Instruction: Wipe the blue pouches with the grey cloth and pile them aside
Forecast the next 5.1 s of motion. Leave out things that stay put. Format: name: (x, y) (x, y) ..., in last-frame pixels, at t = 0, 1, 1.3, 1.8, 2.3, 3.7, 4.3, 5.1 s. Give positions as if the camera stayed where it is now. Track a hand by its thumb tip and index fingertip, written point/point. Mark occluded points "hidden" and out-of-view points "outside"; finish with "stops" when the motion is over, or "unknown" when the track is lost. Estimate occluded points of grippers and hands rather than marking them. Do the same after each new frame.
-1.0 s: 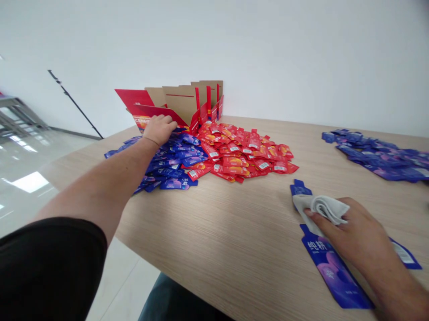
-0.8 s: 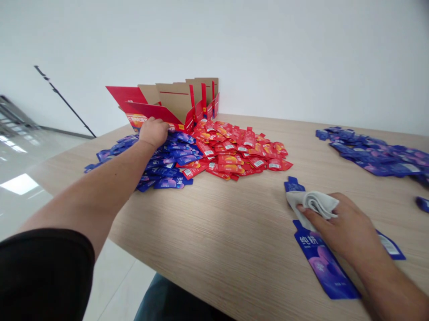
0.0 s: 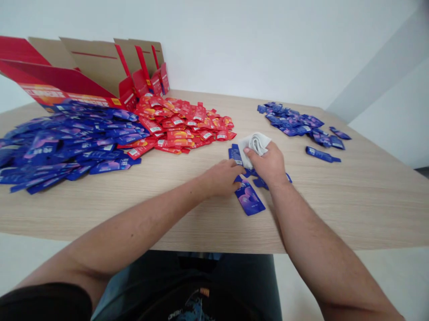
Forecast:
grey cloth: (253, 146) (251, 148) (250, 148) (250, 148) (250, 147) (237, 159) stops
blue pouch: (248, 197) (249, 195) (247, 193) (250, 194) (231, 182) (220, 174) (219, 175) (217, 175)
left hand: (240, 184)/(245, 176) (229, 192)/(231, 182) (226, 188)/(232, 177) (243, 203)/(240, 183) (222, 176)/(219, 169) (220, 165)/(211, 166) (218, 167)/(209, 166) (216, 165)/(207, 165)
right hand: (246, 149)/(251, 142) (244, 151)/(247, 143) (243, 151)/(247, 142) (244, 151)/(247, 142) (240, 152)/(243, 147) (230, 163)/(233, 159) (227, 166)/(230, 161) (226, 166)/(229, 163)

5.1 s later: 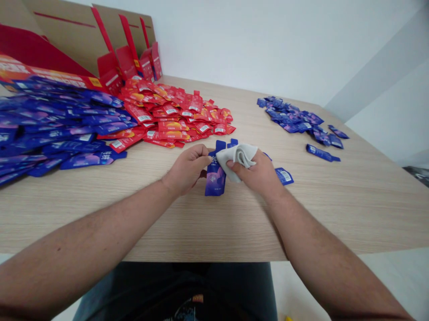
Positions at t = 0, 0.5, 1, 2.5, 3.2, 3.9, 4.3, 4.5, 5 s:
grey cloth: (237, 158) (241, 154) (245, 152) (223, 171) (225, 168) (252, 143) (236, 157) (229, 161) (236, 156)
blue pouch: (216, 174) (216, 173) (220, 178) (215, 156) (214, 155) (230, 181) (215, 166) (209, 170) (215, 164)
left hand: (216, 162)/(205, 162) (216, 163)/(205, 163) (217, 170)/(208, 169) (209, 158)/(205, 158) (210, 157)/(203, 156) (225, 174)/(216, 171) (215, 155)/(208, 155) (221, 159)/(213, 160) (215, 155)/(209, 159)
right hand: (226, 163)/(229, 159) (229, 159)/(232, 155) (233, 155)/(235, 149) (219, 181)/(221, 174) (220, 176)/(223, 171) (242, 146)/(244, 140) (225, 160)/(225, 157) (217, 164)/(221, 162) (224, 160)/(227, 154)

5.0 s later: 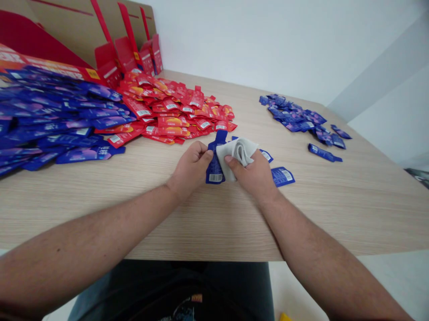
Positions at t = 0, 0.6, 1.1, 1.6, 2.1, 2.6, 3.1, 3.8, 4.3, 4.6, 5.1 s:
grey cloth: (237, 154) (242, 154) (247, 149) (233, 157) (218, 172) (211, 177) (227, 162) (219, 173) (254, 149) (249, 151) (245, 155)
blue pouch: (216, 161) (217, 180) (219, 174) (217, 169) (217, 156) (214, 162) (212, 168) (216, 158) (210, 159) (155, 117) hidden
left hand: (215, 152)/(209, 157) (222, 164)/(213, 167) (220, 162)/(212, 166) (218, 156)/(212, 160) (210, 154)/(208, 158) unknown
right hand: (225, 157)/(228, 152) (232, 154)/(235, 148) (234, 152)/(238, 143) (225, 164)/(229, 156) (215, 180)/(217, 173) (212, 182)/(214, 175) (221, 168)/(226, 163) (215, 180)/(219, 172) (243, 149)/(248, 147) (240, 150)/(244, 152) (236, 154)/(243, 158)

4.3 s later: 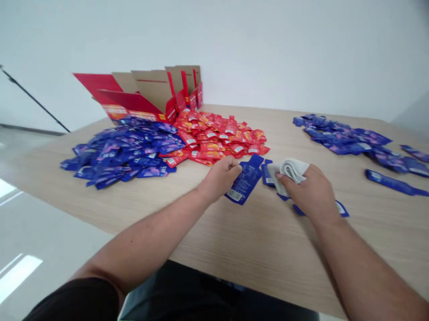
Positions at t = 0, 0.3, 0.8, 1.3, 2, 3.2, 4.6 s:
grey cloth: (289, 173) (284, 175) (280, 178) (307, 163) (315, 157) (283, 168) (259, 190)
blue pouch: (245, 181) (202, 145) hidden hidden hidden hidden hidden
blue pouch: (267, 173) (267, 173) (267, 173) (267, 173) (279, 171) (250, 215) (256, 191)
left hand: (239, 167)/(235, 171) (196, 136)/(193, 141) (156, 127)/(153, 129) (198, 149)/(200, 145) (273, 181)/(265, 167) (250, 198)/(243, 195) (253, 187)/(244, 183)
right hand: (277, 172)/(282, 170) (274, 174)/(279, 175) (270, 177)/(277, 181) (294, 163)/(299, 160) (305, 158)/(306, 153) (275, 172)/(278, 162) (253, 193)/(257, 188)

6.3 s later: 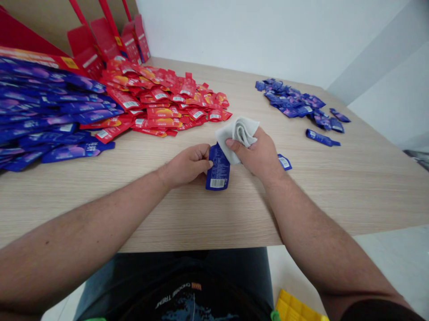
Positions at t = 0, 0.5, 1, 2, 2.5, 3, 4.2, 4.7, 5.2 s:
grey cloth: (239, 135) (218, 162) (236, 141) (231, 143) (235, 141) (227, 151) (226, 150) (240, 137) (219, 166)
blue pouch: (219, 167) (209, 144) (208, 141) (214, 159) (215, 164) (213, 159) (205, 132) (216, 167) (204, 152)
left hand: (216, 167)/(209, 164) (208, 153)/(202, 148) (204, 143)/(203, 138) (212, 154)/(203, 154) (215, 160)/(203, 160) (212, 150)/(204, 154) (206, 146)/(204, 145) (208, 163)/(205, 166) (204, 146)/(199, 145)
right hand: (225, 142)/(230, 133) (213, 172)/(214, 164) (227, 138)/(224, 136) (219, 150)/(222, 141) (223, 147)/(225, 138) (219, 158)/(223, 150) (217, 159)/(220, 151) (227, 143)/(230, 133) (213, 176)/(215, 167)

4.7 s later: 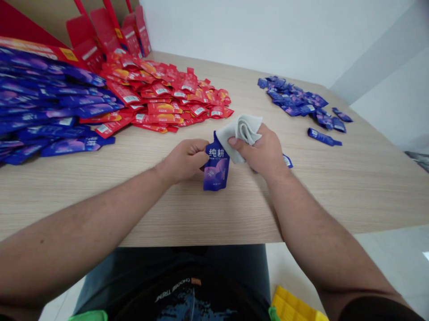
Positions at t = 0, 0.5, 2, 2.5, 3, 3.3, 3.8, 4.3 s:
grey cloth: (241, 134) (220, 163) (233, 151) (261, 123) (284, 112) (283, 111) (266, 119) (223, 153)
blue pouch: (217, 164) (205, 148) hidden hidden hidden hidden hidden hidden
blue pouch: (265, 141) (265, 141) (265, 141) (265, 141) (265, 141) (263, 146) (232, 164) (210, 162)
left hand: (209, 160)/(206, 162) (205, 142)/(200, 142) unknown
right hand: (229, 140)/(231, 130) (214, 173)/(216, 164) (224, 152)/(231, 154) (250, 125)/(257, 120) (275, 111)/(278, 105) (275, 111)/(280, 102) (256, 118)/(256, 115) (219, 152)/(215, 148)

